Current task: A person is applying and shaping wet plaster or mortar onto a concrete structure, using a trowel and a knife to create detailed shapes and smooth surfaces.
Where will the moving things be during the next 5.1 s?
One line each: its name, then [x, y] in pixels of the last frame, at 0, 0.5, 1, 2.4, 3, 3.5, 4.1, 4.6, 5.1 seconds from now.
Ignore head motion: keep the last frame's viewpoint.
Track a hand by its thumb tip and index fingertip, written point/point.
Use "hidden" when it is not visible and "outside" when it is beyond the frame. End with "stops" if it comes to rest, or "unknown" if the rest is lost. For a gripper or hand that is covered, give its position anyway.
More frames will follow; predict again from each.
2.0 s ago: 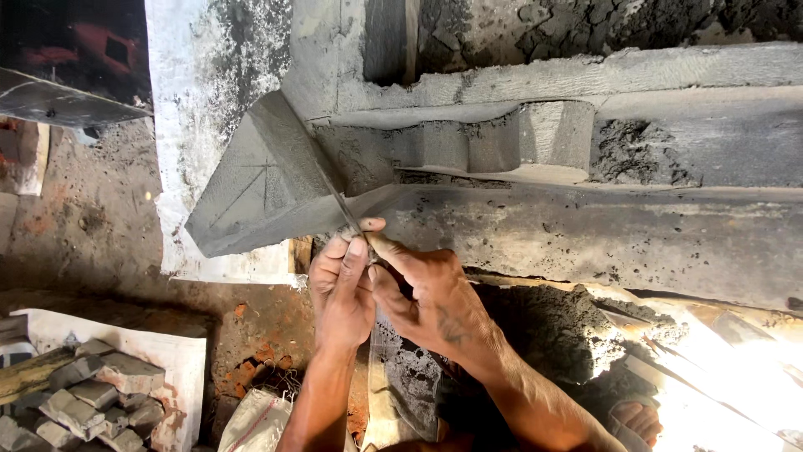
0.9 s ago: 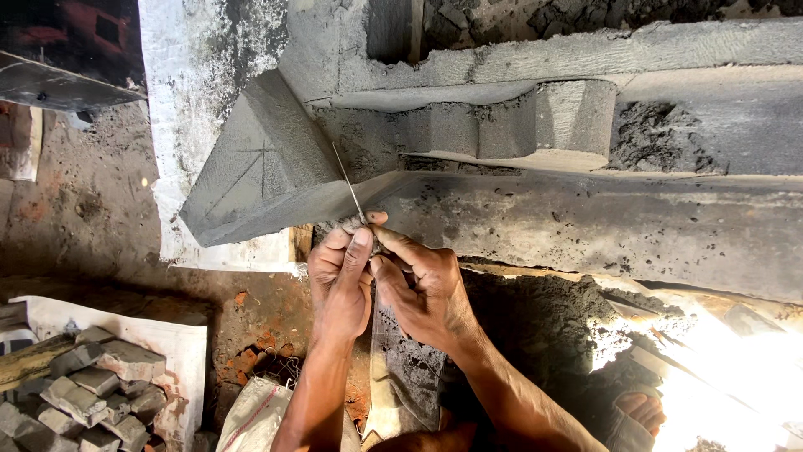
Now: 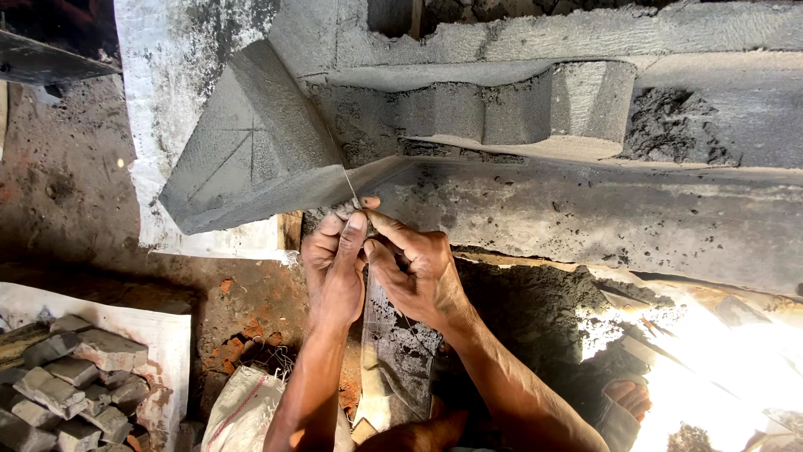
thin metal carving knife: [355, 198] [358, 187] [446, 268] [357, 170] [371, 194] [351, 188] [360, 170] [426, 223] [361, 185]
left hand: [359, 218]/[372, 219] [364, 209]/[381, 201] [388, 218]/[406, 219] [367, 192]/[388, 187] [373, 214]/[399, 206] [358, 203]/[374, 193] [367, 190]/[384, 183] [376, 215]/[405, 211] [366, 209]/[380, 201]
right hand: [374, 242]/[372, 208] [375, 238]/[369, 203] [462, 306]/[450, 266] [382, 221]/[373, 183] [411, 247]/[395, 216] [375, 232]/[366, 203] [386, 215]/[374, 178] [433, 265]/[421, 235] [391, 224]/[366, 197]

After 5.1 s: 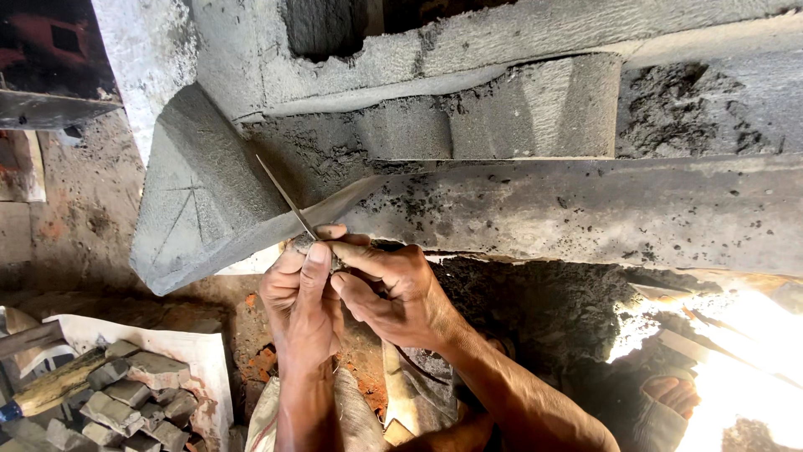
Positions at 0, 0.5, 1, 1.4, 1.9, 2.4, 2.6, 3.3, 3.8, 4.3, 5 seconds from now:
thin metal carving knife: [309, 230] [309, 217] [318, 209] [311, 221] [318, 206] [331, 187] [353, 210] [353, 197] [367, 184] [411, 312] [261, 272]
left hand: [321, 253]/[339, 238] [322, 229]/[341, 223] [328, 229]/[353, 215] [322, 234]/[342, 227] [326, 219]/[349, 209] [343, 215]/[364, 202] [357, 224]/[388, 217] [335, 227]/[363, 227] [356, 215]/[379, 223] [340, 297]/[381, 275] [270, 310]/[295, 288]
right hand: [340, 275]/[315, 243] [343, 255]/[320, 212] [361, 259]/[338, 211] [346, 252]/[324, 209] [356, 250]/[331, 209] [349, 259]/[353, 247] [385, 278]/[373, 240] [400, 238]/[384, 215] [398, 251]/[391, 231] [434, 352]/[416, 321] [322, 329]/[303, 277]

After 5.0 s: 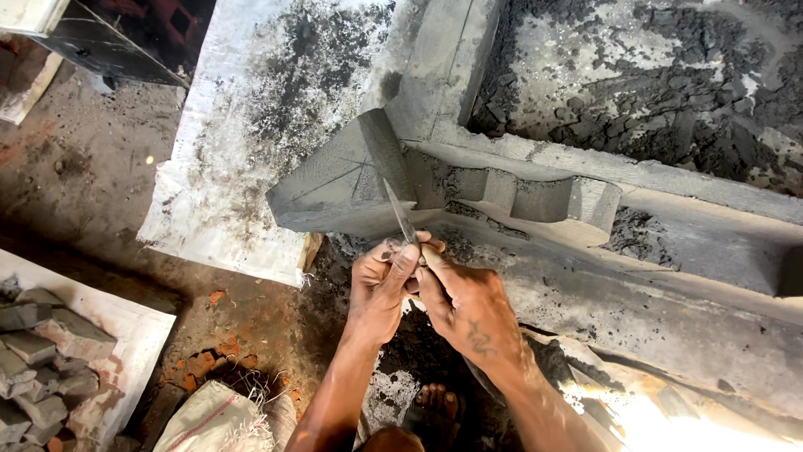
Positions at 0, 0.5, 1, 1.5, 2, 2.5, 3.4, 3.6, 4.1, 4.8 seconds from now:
thin metal carving knife: [406, 229] [409, 221] [427, 220] [409, 215] [417, 224] [415, 209] [405, 210] [415, 207] [450, 265] [397, 209]
left hand: [415, 250]/[430, 244] [419, 234]/[431, 234] [430, 237]/[441, 236] [416, 228]/[428, 224] [422, 237]/[435, 233] [417, 222]/[433, 219] [407, 227]/[431, 222] [417, 226]/[434, 223] [405, 252]/[426, 249] [405, 226]/[418, 220]
right hand: [424, 283]/[421, 245] [421, 263]/[420, 236] [441, 264]/[433, 240] [425, 260]/[421, 230] [434, 267]/[427, 241] [427, 249]/[422, 222] [415, 250]/[408, 220] [421, 247]/[420, 218] [452, 314]/[453, 280] [408, 247]/[407, 228]

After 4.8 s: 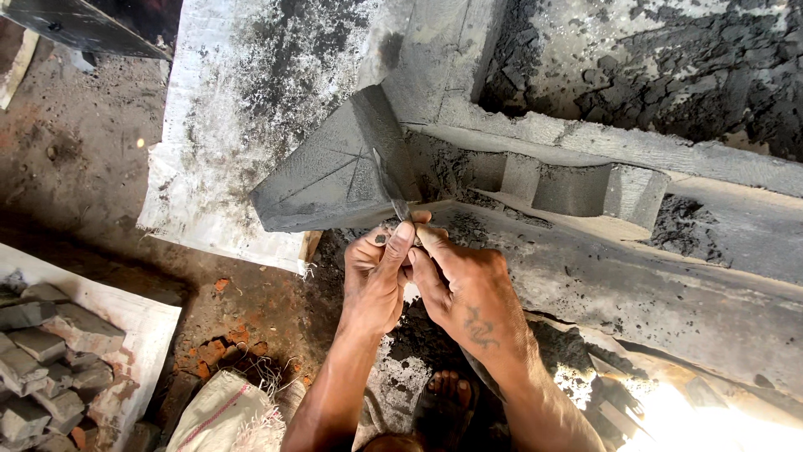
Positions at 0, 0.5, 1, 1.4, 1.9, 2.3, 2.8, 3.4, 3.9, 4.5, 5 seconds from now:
thin metal carving knife: [400, 208] [408, 215] [407, 198] [428, 198] [407, 201] [417, 226] [402, 210] [396, 211] [413, 231] [425, 218] [421, 206]
left hand: [410, 228]/[425, 219] [417, 234]/[433, 225] [414, 217]/[434, 211] [424, 225]/[441, 225] [408, 226]/[433, 217] [417, 249]/[434, 243] [404, 234]/[426, 223] [395, 237]/[413, 234] [418, 253]/[433, 244] [417, 247]/[431, 239] [413, 230]/[430, 226]
right hand: [414, 255]/[412, 231] [429, 256]/[423, 234] [418, 237]/[417, 217] [443, 238]/[438, 229] [417, 241]/[417, 225] [433, 267]/[430, 253] [414, 250]/[414, 229] [407, 250]/[407, 232] [430, 267]/[425, 249] [437, 256]/[434, 240] [435, 242]/[433, 230]

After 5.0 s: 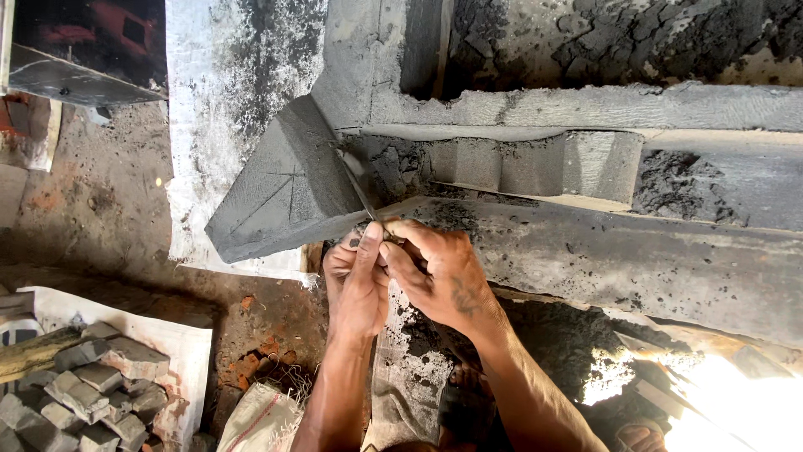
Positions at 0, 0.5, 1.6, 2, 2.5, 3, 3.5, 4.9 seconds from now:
thin metal carving knife: [370, 211] [359, 221] [374, 214] [413, 248] [350, 240] [367, 219] [375, 220] [379, 238]
left hand: [371, 235]/[390, 228] [363, 238]/[384, 234] [376, 234]/[394, 235] [405, 256]/[423, 260] [367, 269]/[389, 259] [369, 245]/[388, 233] [379, 248]/[395, 239] [390, 252]/[401, 254]
right hand: [384, 248]/[381, 235] [381, 260]/[377, 241] [394, 244]/[385, 234] [436, 307]/[427, 291] [383, 295]/[364, 262] [380, 267]/[376, 242] [386, 266]/[383, 246] [393, 282]/[384, 265]

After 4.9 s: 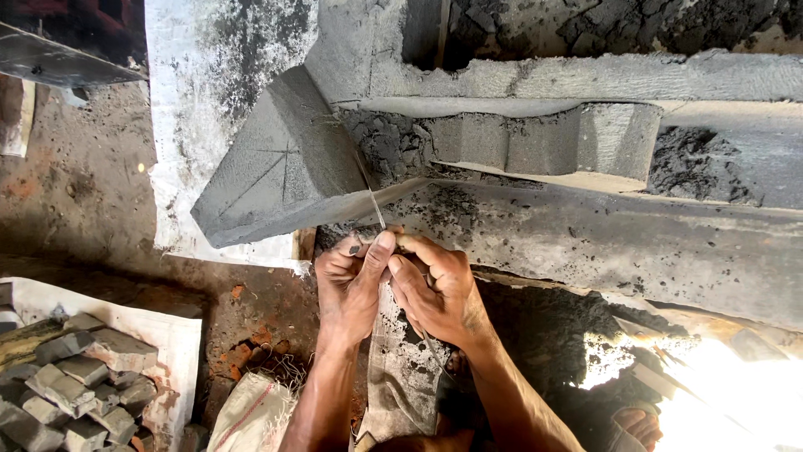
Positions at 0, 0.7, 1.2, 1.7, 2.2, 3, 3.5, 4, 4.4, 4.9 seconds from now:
thin metal carving knife: [380, 218] [442, 292] [387, 218] [390, 214] [379, 214] [376, 199] [392, 224] [371, 204] [370, 188] [410, 239]
left hand: [392, 233]/[403, 236] [416, 260]/[427, 261] [400, 235]/[414, 239] [405, 220]/[416, 220] [394, 226]/[404, 227] [394, 214]/[415, 221] [398, 236]/[423, 237] [376, 213]/[394, 209] [384, 210]/[412, 209] [394, 244]/[425, 241]
right hand: [395, 265]/[386, 247] [452, 320]/[446, 301] [404, 267]/[392, 244] [407, 259]/[397, 235] [397, 259]/[381, 241] [394, 247]/[391, 220] [412, 266]/[399, 252] [383, 239]/[382, 215] [388, 239]/[383, 211] [426, 280]/[413, 262]

